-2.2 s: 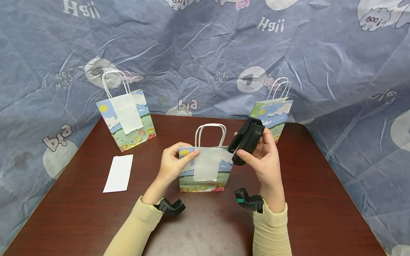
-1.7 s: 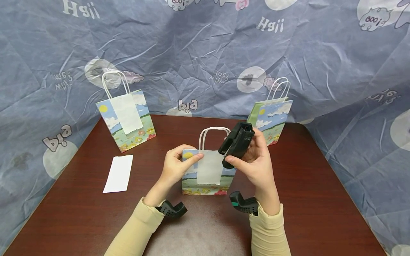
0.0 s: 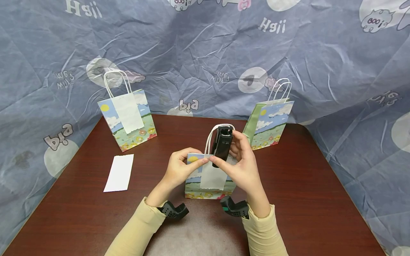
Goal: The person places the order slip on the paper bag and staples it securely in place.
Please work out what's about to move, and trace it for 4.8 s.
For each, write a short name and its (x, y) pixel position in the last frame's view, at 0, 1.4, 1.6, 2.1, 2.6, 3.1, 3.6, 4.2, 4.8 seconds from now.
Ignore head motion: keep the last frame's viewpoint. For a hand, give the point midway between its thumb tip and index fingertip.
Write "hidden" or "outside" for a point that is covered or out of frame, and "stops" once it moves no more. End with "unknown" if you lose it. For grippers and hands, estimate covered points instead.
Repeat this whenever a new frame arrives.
left hand: (209, 160) (218, 159) (218, 159) (217, 159) (216, 158) (216, 159) (216, 158) stops
right hand: (224, 145) (224, 146) (224, 147) (225, 145) (228, 142) (234, 141) (225, 156) (221, 157) (219, 157)

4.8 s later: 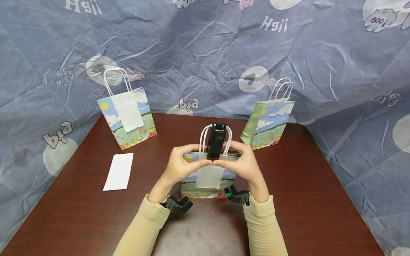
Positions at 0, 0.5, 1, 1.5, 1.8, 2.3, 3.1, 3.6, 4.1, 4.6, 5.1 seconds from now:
black stapler: (217, 142) (218, 144) (217, 142) (215, 140) (216, 141) (217, 144) (225, 143) (233, 135) stops
landscape-print paper bag: (209, 176) (209, 176) (209, 176) (208, 175) (209, 175) (209, 176) (205, 170) (199, 162) (188, 148) (187, 145) (185, 141)
white order slip: (209, 171) (209, 172) (210, 172) (209, 171) (209, 171) (210, 171) (206, 166) (201, 158) (190, 142) (188, 138) (186, 134)
left hand: (214, 157) (214, 157) (213, 155) (212, 153) (212, 153) (210, 155) (188, 152) (184, 144) (171, 134) (174, 134) (175, 138)
right hand: (220, 157) (220, 155) (220, 154) (229, 149) (223, 148) (221, 151) (227, 150) (233, 143) (236, 141) (237, 140) (242, 138)

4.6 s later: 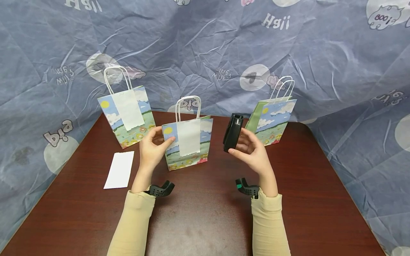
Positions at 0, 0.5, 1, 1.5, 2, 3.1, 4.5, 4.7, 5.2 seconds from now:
black stapler: (233, 132) (234, 133) (234, 137) (234, 145) (236, 148) (236, 146) (233, 148) stops
landscape-print paper bag: (188, 144) (186, 139) (180, 133) (176, 127) (170, 126) (165, 124) stops
white order slip: (189, 137) (187, 133) (181, 126) (178, 121) (172, 119) (166, 118) stops
left hand: (175, 133) (176, 137) (169, 136) (166, 137) (159, 136) (157, 140) (154, 147) (156, 151) (156, 155)
right hand: (238, 139) (243, 137) (244, 140) (243, 146) (244, 149) (245, 145) (259, 144) (262, 145) (265, 144)

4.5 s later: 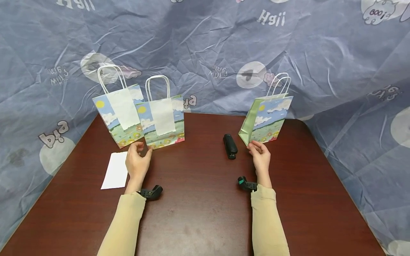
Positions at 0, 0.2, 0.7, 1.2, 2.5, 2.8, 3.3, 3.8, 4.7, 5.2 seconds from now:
white order slip: (116, 170) (116, 170) (116, 170) (116, 170) (118, 165) (118, 165) (118, 164) (118, 163) (123, 163) (128, 169)
left hand: (151, 147) (153, 151) (152, 155) (139, 158) (121, 164) (120, 163) (119, 163) (118, 163) (125, 161) (130, 163)
right hand: (256, 142) (259, 142) (263, 142) (267, 140) (279, 133) (281, 131) (278, 133) (274, 135) (279, 141) (279, 140)

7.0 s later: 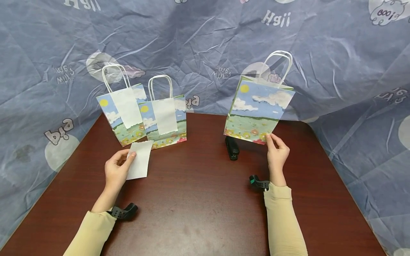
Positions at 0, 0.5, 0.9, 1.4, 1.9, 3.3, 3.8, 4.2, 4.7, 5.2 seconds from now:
landscape-print paper bag: (258, 112) (247, 111) (237, 113) (224, 115) (213, 119) (201, 135) (204, 140) (203, 144) (202, 149) (201, 152)
white order slip: (139, 159) (157, 154) (169, 159) (182, 148) (189, 144) (191, 141) (196, 144) (197, 147) stops
left hand: (138, 152) (157, 148) (171, 151) (185, 144) (190, 139) (187, 134) (187, 135) (192, 134) (193, 141) (192, 145)
right hand: (273, 134) (264, 134) (256, 134) (245, 137) (234, 142) (219, 138) (220, 136) (220, 138) (224, 133) (217, 137)

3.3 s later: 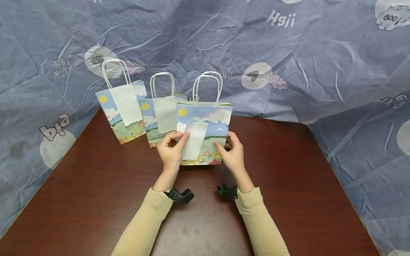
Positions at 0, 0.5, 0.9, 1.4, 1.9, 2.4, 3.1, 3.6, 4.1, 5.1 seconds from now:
landscape-print paper bag: (203, 134) (206, 140) (205, 144) (204, 149) (203, 152) (202, 155) (201, 157) stops
white order slip: (193, 141) (199, 144) (199, 147) (198, 148) (199, 148) (201, 150) stops
left hand: (190, 134) (189, 135) (194, 134) (195, 141) (194, 144) (197, 142) stops
right hand: (222, 138) (222, 136) (222, 138) (226, 134) (220, 138) (220, 139) (219, 139) (219, 142) (219, 142) (241, 134)

